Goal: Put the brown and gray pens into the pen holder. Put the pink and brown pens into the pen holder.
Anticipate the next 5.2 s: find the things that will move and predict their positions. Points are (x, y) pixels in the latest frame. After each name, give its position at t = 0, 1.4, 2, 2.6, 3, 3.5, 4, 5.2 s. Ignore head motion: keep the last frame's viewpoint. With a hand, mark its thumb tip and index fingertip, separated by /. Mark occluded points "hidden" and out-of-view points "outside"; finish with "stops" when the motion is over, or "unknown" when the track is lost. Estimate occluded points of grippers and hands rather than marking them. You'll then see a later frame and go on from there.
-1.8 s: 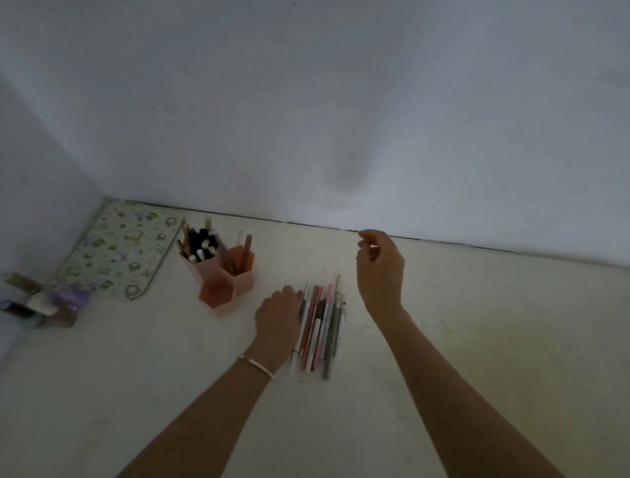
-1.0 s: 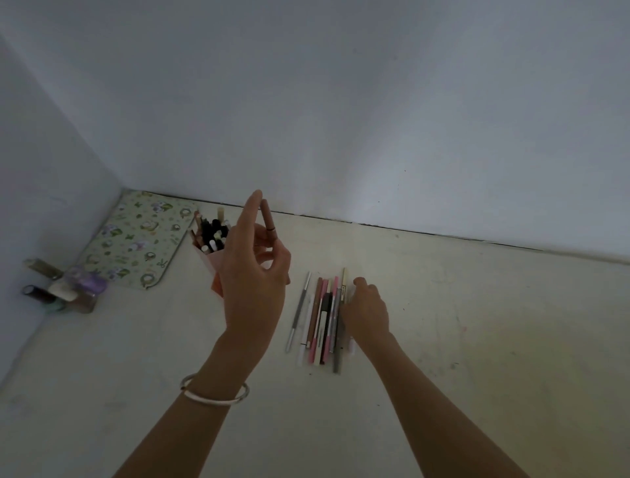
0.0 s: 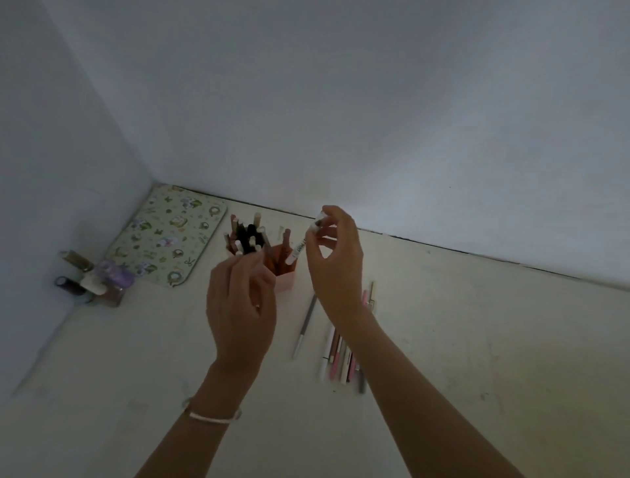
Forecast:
slim gray and silver pen: (306, 322) (327, 275) (277, 256) hidden hidden hidden hidden hidden
gray pen: (361, 375) (361, 375) (385, 272) (299, 257) (304, 257) (304, 257) (304, 257) hidden
pale pinkish white pen: (327, 350) (327, 350) (327, 350) (327, 350) (330, 328) (335, 299) (291, 256) (284, 257)
beige pen with dark rings: hidden hidden (378, 372) (378, 372) (378, 372) (378, 372) (378, 372) (308, 246)
left hand: (253, 272)/(257, 256) (328, 281)/(333, 281) (280, 255)/(270, 257) (258, 306)/(256, 304) (336, 314)/(326, 316) (343, 294)/(336, 305) (301, 256)/(293, 251) (234, 281)/(237, 253)
right hand: (313, 232)/(322, 210) (371, 323)/(379, 322) (396, 242)/(403, 228) (314, 241)/(311, 228) (403, 245)/(401, 224) (421, 289)/(417, 277) (379, 314)/(378, 312) (313, 241)/(323, 211)

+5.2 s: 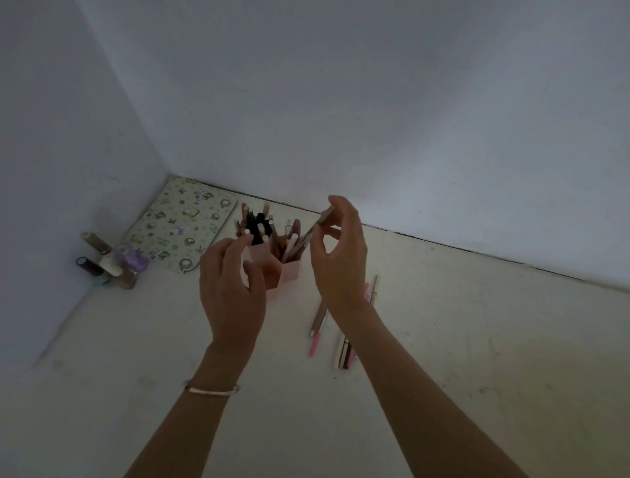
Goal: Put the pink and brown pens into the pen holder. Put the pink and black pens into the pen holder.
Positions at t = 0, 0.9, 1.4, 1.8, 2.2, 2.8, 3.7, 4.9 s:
beige pen with dark rings: (312, 232) (299, 243) hidden hidden hidden hidden hidden hidden
rose brown pen: (319, 316) (340, 294) (306, 212) (271, 233) (280, 239) hidden hidden hidden
slim gold pen: (374, 295) (374, 295) (374, 295) (386, 268) (351, 216) (306, 242) hidden hidden
pink and silver pen: (320, 330) (320, 330) (320, 330) (320, 330) (320, 330) (320, 330) (308, 248) hidden
pink and lilac pen: (364, 328) (364, 328) (364, 328) (364, 328) (364, 328) (364, 328) (364, 328) (297, 243)
left hand: (242, 264)/(245, 238) (339, 297)/(329, 292) (308, 223)/(302, 216) (273, 231)/(238, 191) (275, 244)/(269, 219) (313, 294)/(315, 281) (313, 266)/(309, 254) (272, 292)/(272, 295)
right hand: (318, 228)/(327, 199) (444, 292)/(445, 261) (383, 273)/(390, 273) (397, 221)/(393, 217) (374, 188)/(378, 177) (353, 231)/(351, 216) (370, 298)/(372, 298) (301, 244)/(304, 231)

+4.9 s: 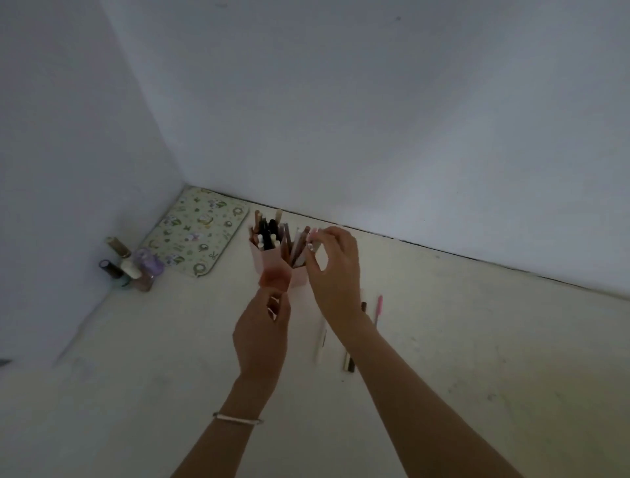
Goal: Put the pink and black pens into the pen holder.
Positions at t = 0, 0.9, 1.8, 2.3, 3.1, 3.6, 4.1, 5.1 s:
white pen with black cap: (322, 340) (344, 285) (287, 238) hidden hidden hidden hidden hidden
pink and silver pen: (376, 317) (376, 317) (387, 233) (333, 218) hidden hidden hidden hidden
cream pen: (346, 359) (346, 359) (346, 359) (346, 359) (346, 359) (378, 276) (324, 246) (288, 244)
dark brown-black pen: (354, 350) (354, 350) (354, 350) (354, 350) (354, 350) (354, 350) (364, 313) (346, 213)
left hand: (282, 295)/(282, 298) (344, 280)/(344, 272) (289, 239)/(279, 212) (254, 259)/(251, 232) (364, 320)/(349, 319) (361, 290)/(358, 291) (315, 258)/(312, 255) (292, 259)/(277, 244)
right hand: (310, 249)/(314, 237) (402, 304)/(406, 291) (388, 225)/(415, 191) (341, 218)/(358, 192) (425, 259)/(418, 230) (435, 286)/(424, 268) (364, 297)/(369, 273) (355, 212)/(376, 185)

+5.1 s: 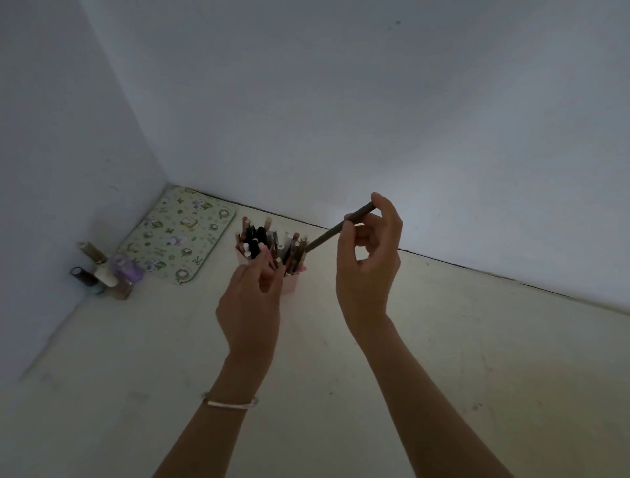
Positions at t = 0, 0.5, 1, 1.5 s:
pink hexagonal pen holder: (280, 280) (280, 280) (269, 278) (265, 230)
dark brown-black pen: (340, 228) (296, 256) hidden hidden
left hand: (282, 270)/(266, 253) (233, 261)/(223, 236) (273, 265)/(244, 219) (268, 204)/(257, 195)
right hand: (349, 224)/(372, 198) (296, 265)/(290, 254) (273, 291)/(300, 255) (275, 227)/(288, 226)

